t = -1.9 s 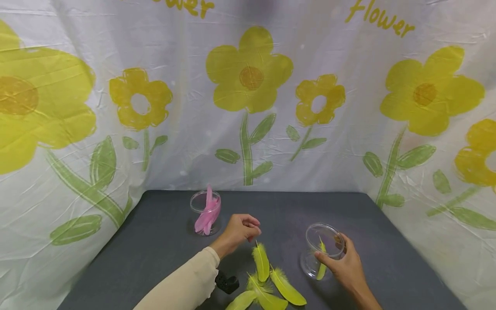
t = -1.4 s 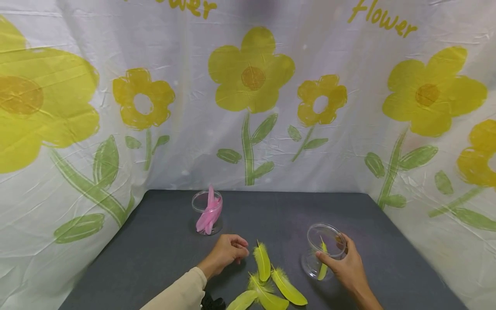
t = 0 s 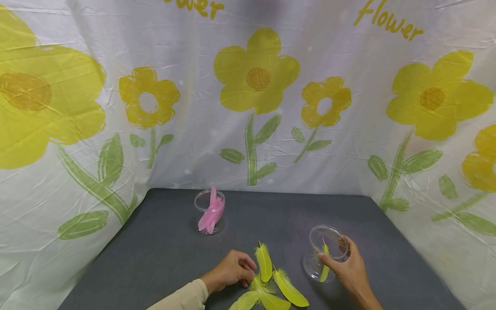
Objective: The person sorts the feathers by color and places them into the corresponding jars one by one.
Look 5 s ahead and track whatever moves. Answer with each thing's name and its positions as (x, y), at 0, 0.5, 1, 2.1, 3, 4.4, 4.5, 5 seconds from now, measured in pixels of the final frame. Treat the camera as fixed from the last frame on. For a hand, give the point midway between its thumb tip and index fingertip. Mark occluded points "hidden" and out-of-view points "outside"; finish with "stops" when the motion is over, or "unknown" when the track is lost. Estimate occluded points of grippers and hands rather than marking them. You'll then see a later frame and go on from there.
yellow feather: (271, 300) (268, 292) (272, 270) (312, 231) (332, 247) (322, 257) (322, 257) (318, 255)
left hand: (251, 273) (249, 268) (251, 245) (289, 205) (315, 217) (321, 231) (321, 231) (314, 229)

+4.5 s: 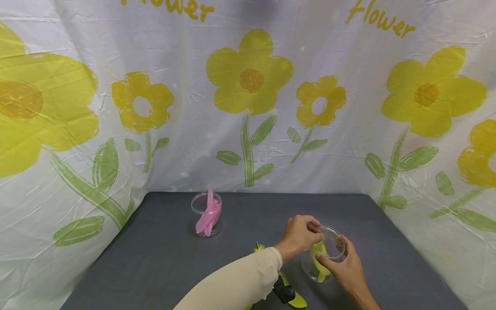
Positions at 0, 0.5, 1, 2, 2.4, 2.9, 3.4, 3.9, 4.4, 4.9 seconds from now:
pale yellow feather: (239, 308) (239, 308) (239, 308) (239, 308) (239, 308) (239, 308) outside outside (238, 298) (255, 258)
left hand: (317, 231) (310, 229) (279, 233) (244, 260) (231, 277) (226, 297) (228, 302) (228, 305) (230, 287) (246, 254)

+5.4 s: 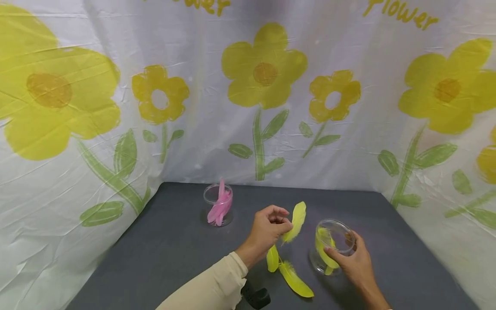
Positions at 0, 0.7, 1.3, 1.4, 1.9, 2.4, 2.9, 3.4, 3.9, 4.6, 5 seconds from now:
pale yellow feather: (296, 221) (329, 216) (334, 221) (335, 222) (337, 227) (334, 228) (333, 228) (326, 228) (323, 227) (328, 224) (331, 227)
left hand: (286, 220) (320, 214) (326, 218) (326, 219) (327, 220) (324, 219) (323, 219) (318, 221) (314, 223) (316, 227) (315, 219)

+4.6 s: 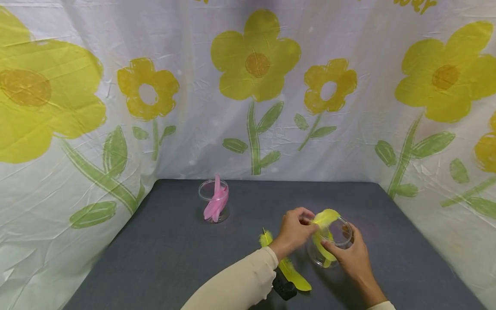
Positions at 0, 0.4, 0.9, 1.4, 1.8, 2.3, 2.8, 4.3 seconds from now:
pale yellow feather: (325, 219) (327, 222) (327, 231) (326, 228) (321, 229) stops
yellow feather with dark quill: (267, 239) (267, 239) (267, 239) (267, 239) (267, 239) (267, 239) (267, 239) (265, 249)
left hand: (312, 222) (311, 214) (318, 220) (314, 217) (302, 212) (274, 206) (259, 213) (261, 227)

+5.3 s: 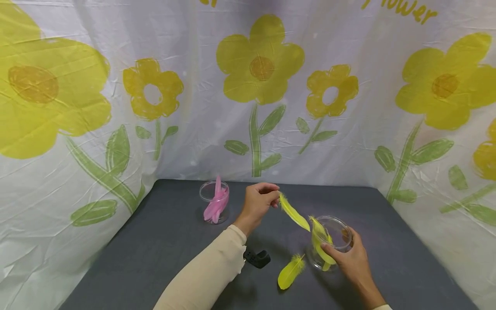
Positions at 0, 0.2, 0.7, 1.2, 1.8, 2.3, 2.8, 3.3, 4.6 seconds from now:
yellow feather with dark quill: (293, 212) (303, 207) (320, 218) (327, 229) (326, 236) stops
left hand: (276, 191) (284, 186) (302, 197) (310, 207) (316, 219) (316, 221) (307, 216) (295, 217) (272, 260)

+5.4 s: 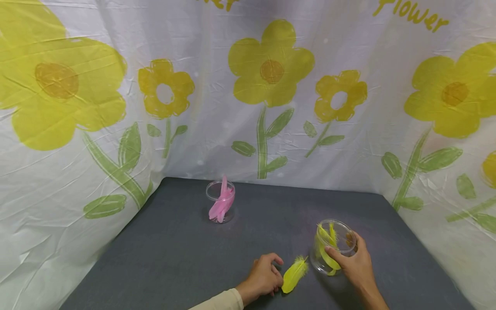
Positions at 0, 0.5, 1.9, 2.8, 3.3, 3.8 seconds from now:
curved yellow feather: (295, 275) (294, 270) (326, 229) (334, 229) (336, 232) (337, 229)
left hand: (278, 275) (274, 262) (306, 220) (315, 216) (315, 225) (314, 220)

